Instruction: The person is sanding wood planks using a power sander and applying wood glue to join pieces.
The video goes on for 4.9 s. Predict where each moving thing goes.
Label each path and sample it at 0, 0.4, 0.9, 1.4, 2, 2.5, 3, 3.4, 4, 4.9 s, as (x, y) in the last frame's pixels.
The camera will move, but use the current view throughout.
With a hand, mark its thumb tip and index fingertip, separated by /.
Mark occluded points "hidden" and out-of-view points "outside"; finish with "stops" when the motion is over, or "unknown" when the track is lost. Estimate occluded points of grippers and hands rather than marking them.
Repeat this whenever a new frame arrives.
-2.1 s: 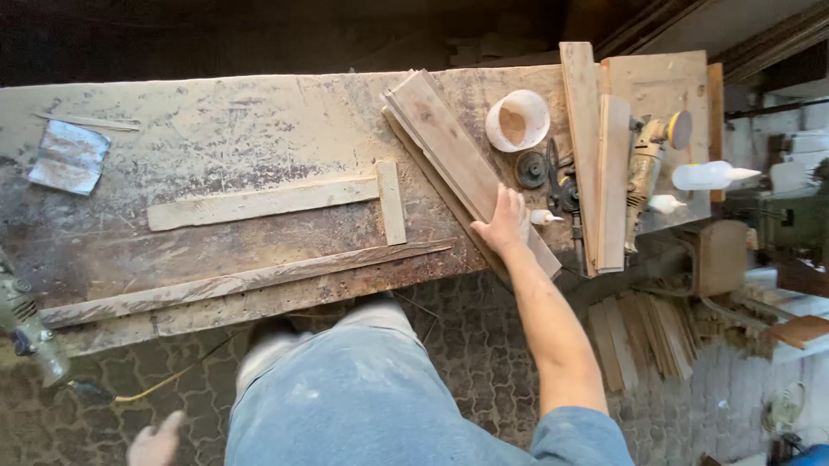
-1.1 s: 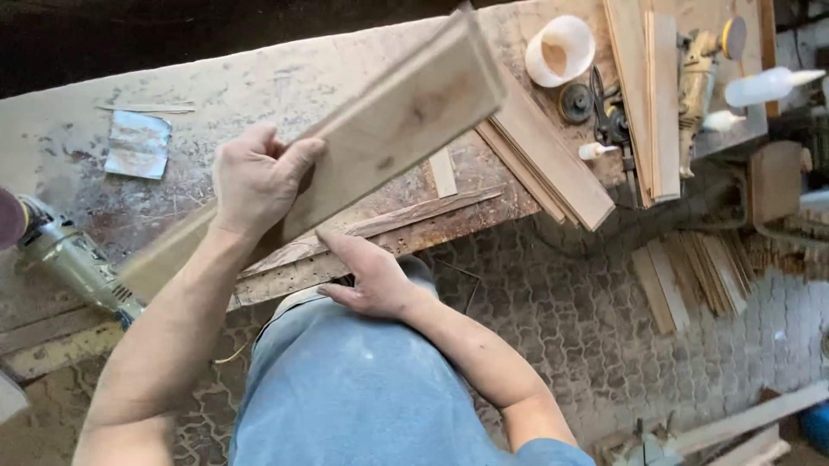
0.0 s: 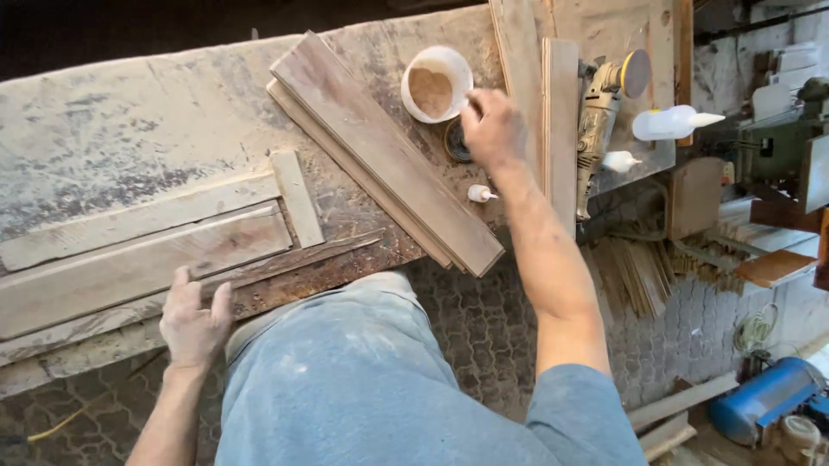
small white glue bottle: (481, 194) (481, 194) (390, 258) (290, 328) (283, 329) (221, 326) (279, 288) (306, 268) (267, 309) (215, 322)
left hand: (229, 288)/(204, 286) (339, 269)/(322, 255) (415, 247)/(408, 231) (299, 326)/(276, 312) (264, 331)/(240, 317) (200, 331)/(182, 321) (252, 296)/(235, 286) (290, 273)/(278, 275) (245, 312)/(230, 315) (196, 315)/(187, 311)
right hand: (464, 105)/(468, 95) (488, 207)/(493, 177) (416, 232)/(411, 219) (435, 116)/(434, 110) (319, 229)/(318, 226) (259, 297)/(265, 239) (274, 358)/(261, 309) (353, 304)/(360, 269) (345, 300)/(372, 251) (442, 158)/(451, 168)

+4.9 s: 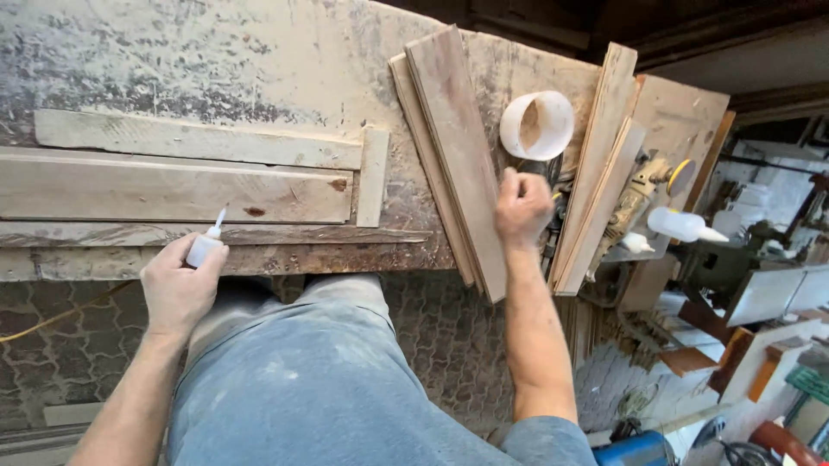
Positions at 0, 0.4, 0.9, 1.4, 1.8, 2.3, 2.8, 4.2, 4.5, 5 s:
small white glue bottle: (205, 249) (202, 269) (159, 266) (100, 278) (174, 273) outside outside (54, 153) (56, 156) (39, 150)
light blue sandpaper piece: outside outside outside outside outside outside hidden (305, 163) (294, 166) (185, 202)
left hand: (220, 247)/(208, 239) (220, 265)/(207, 259) (177, 263)/(166, 255) (117, 281)/(109, 269) (181, 287)/(181, 261) outside outside (72, 160)/(68, 156) (75, 165)/(67, 164) (56, 158)/(51, 139)
right hand: (511, 171)/(514, 183) (507, 129)/(510, 124) (471, 153)/(471, 151) (270, 251)/(312, 206) (218, 262)/(205, 250) outside (148, 190)/(149, 190) (291, 184)/(297, 160) (283, 187)/(289, 162) (223, 232)/(198, 194)

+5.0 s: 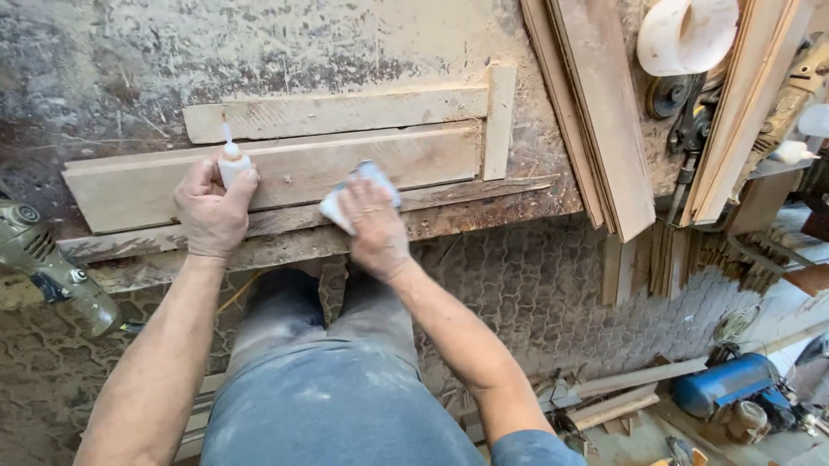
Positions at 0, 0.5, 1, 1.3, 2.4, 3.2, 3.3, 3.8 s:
small white glue bottle: (234, 166) (264, 160) (278, 165) (285, 158) (463, 173) (445, 194) (441, 194) (410, 220)
light blue sandpaper piece: (359, 197) (410, 172) (524, 127) (528, 135) (623, 167) (615, 160) stops
left hand: (250, 171)/(240, 154) (278, 162)/(270, 150) (293, 162)/(280, 156) (300, 159)/(285, 146) (473, 174)/(462, 178) (454, 193)/(445, 198) (449, 193)/(443, 202) (416, 214)/(409, 229)
right hand: (367, 221)/(346, 188) (412, 199)/(394, 166) (481, 163)/(482, 132) (477, 167)/(479, 135) (580, 186)/(599, 156) (584, 178)/(606, 146) stops

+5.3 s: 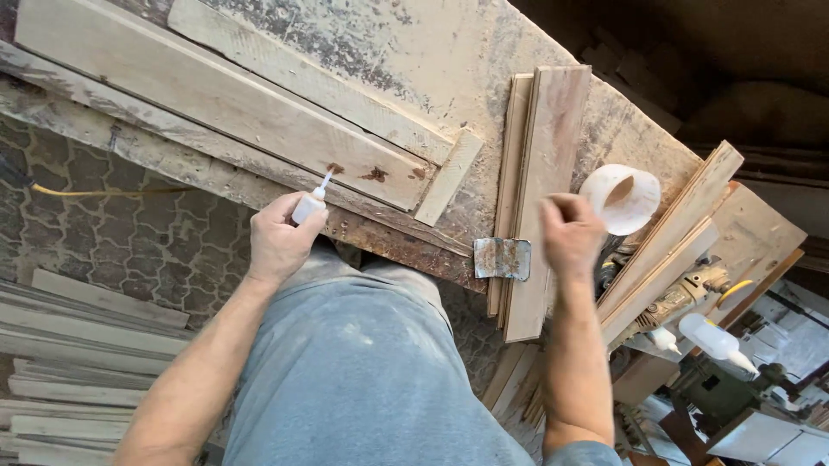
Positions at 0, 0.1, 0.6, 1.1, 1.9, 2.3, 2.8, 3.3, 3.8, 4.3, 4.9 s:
small white glue bottle: (310, 206) (310, 206) (298, 203) (263, 162) (205, 75) (197, 66) outside (46, 106) (323, 173) (418, 186) (429, 190)
light blue sandpaper piece: (503, 259) (503, 259) (491, 263) (397, 198) (308, 146) (317, 124) (214, 99) (370, 190) (510, 235) (488, 219) (488, 219)
left hand: (321, 211)/(315, 198) (323, 210)/(317, 197) (312, 208)/(307, 191) (273, 169)/(270, 155) (211, 89)/(217, 85) (205, 80)/(207, 77) outside (67, 118)/(75, 104) (323, 187)/(335, 167) (360, 204)/(360, 185) outside
right hand: (547, 202)/(547, 200) (463, 213)/(464, 210) (468, 291)/(486, 247) (396, 206)/(401, 180) (320, 170)/(328, 131) (316, 144)/(321, 105) (221, 129)/(210, 78) (374, 205)/(383, 176) (513, 248)/(533, 265) (411, 187)/(429, 178) (377, 194)/(403, 195)

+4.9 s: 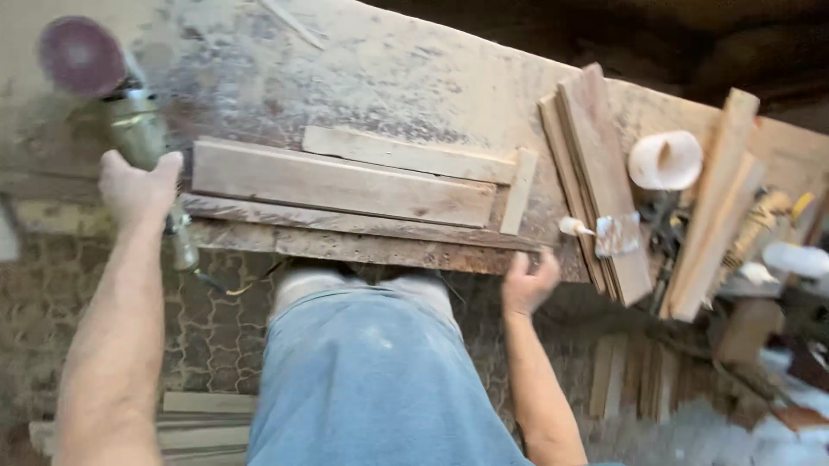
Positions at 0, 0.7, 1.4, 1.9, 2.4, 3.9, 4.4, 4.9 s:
olive green power sander: (137, 137) (259, 258) (220, 244) (393, 247) (419, 241) (387, 238) (203, 230) (361, 235)
left hand: (177, 162)/(128, 159) (201, 259)/(257, 268) (243, 286)/(226, 286) (410, 293)/(381, 281) (439, 286)/(413, 273) (387, 287)/(359, 275) (201, 288)/(195, 285) (367, 289)/(343, 274)
right hand: (521, 253)/(541, 247) (241, 274)/(235, 269) (213, 264)/(229, 239) (411, 269)/(410, 248) (446, 264)/(444, 242) (382, 263)/(378, 254) (174, 267)/(190, 239) (363, 264)/(366, 242)

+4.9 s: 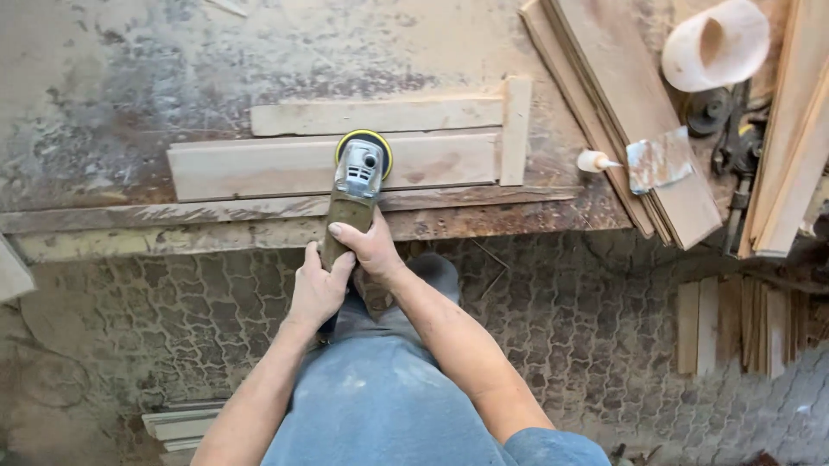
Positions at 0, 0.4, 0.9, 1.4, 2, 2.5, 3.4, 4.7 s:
olive green power sander: (352, 205) (446, 196) (256, 235) (195, 258) (419, 214) (352, 237) (207, 256) (229, 238)
left hand: (350, 255)/(327, 246) (435, 246)/(401, 231) (262, 287)/(243, 279) (214, 310)/(207, 309) (409, 264)/(382, 250) (344, 289)/(318, 274) (219, 313)/(213, 308) (241, 291)/(233, 288)
right hand: (335, 228)/(340, 206) (434, 213)/(424, 207) (237, 262)/(244, 252) (175, 296)/(188, 264) (402, 237)/(402, 219) (333, 263)/(332, 249) (180, 299)/(195, 275) (207, 277)/(217, 255)

